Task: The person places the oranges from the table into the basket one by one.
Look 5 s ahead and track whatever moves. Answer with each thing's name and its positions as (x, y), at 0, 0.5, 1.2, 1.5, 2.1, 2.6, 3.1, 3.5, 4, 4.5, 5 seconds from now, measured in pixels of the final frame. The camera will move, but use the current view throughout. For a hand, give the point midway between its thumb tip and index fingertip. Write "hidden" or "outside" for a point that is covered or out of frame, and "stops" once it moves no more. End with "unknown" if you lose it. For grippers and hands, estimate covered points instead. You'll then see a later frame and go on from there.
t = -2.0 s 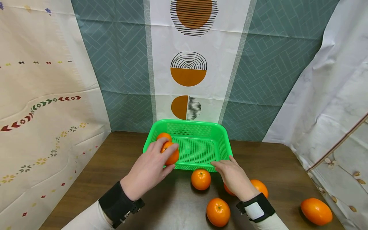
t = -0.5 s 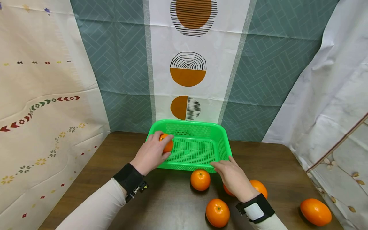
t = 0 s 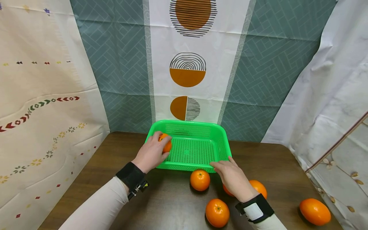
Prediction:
orange: (163, 144) (163, 147) (161, 150) (161, 151) (161, 152) (161, 154) stops
left hand: (168, 146) (168, 149) (165, 151) (165, 153) (164, 154) (164, 155) (164, 154) (164, 155) (165, 154) (166, 152) (171, 153)

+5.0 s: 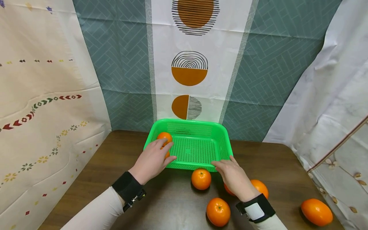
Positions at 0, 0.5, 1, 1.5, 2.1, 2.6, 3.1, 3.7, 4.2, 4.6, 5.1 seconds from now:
left hand: (172, 152) (166, 163) (161, 163) stops
right hand: (212, 167) (212, 167) (212, 167) (212, 167) (212, 167) (212, 167) (211, 167) (215, 166) (224, 166) (235, 166) (254, 167)

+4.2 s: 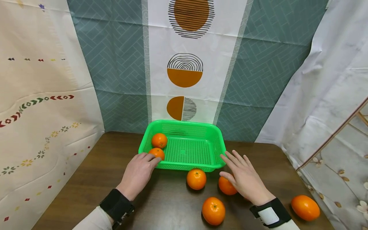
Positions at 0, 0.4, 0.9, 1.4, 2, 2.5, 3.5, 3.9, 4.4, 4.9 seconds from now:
right hand: (219, 166) (229, 166) (247, 166) (262, 170) (279, 174) (287, 180) (289, 198) (288, 199) (288, 205) (286, 202)

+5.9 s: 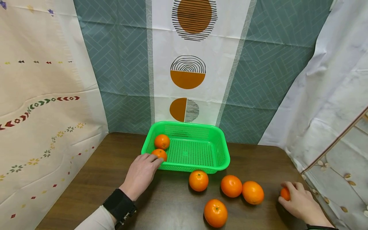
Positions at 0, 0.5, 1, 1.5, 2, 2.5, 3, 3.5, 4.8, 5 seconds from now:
orange: (294, 199) (293, 198) (291, 189) (285, 182) (278, 177) (269, 171) (259, 168) (247, 164) (223, 157) (221, 157)
right hand: (279, 193) (278, 193) (277, 184) (272, 176) (265, 170) (257, 167) (246, 164) (236, 160) (214, 154) (212, 153)

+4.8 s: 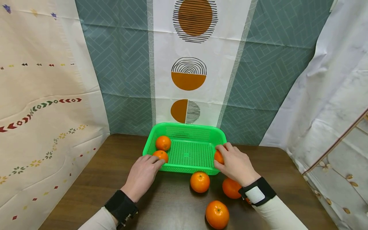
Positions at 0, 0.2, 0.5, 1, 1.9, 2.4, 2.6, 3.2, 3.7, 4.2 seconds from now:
orange: (224, 158) (222, 158) (218, 155) (210, 151) (198, 150) (193, 148) (192, 147) (189, 145) (185, 144) (184, 143)
right hand: (215, 155) (213, 155) (210, 153) (201, 151) (189, 151) (184, 149) (184, 148) (180, 146) (177, 144) (176, 143)

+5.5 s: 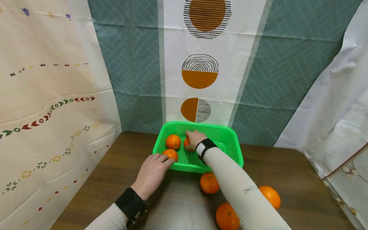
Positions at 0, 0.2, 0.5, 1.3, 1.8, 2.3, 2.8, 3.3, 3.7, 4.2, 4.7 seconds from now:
right hand: (184, 143) (184, 143) (184, 143) (184, 142) (184, 141) (185, 137) (187, 139) (189, 141) (191, 143) (193, 146) (197, 150)

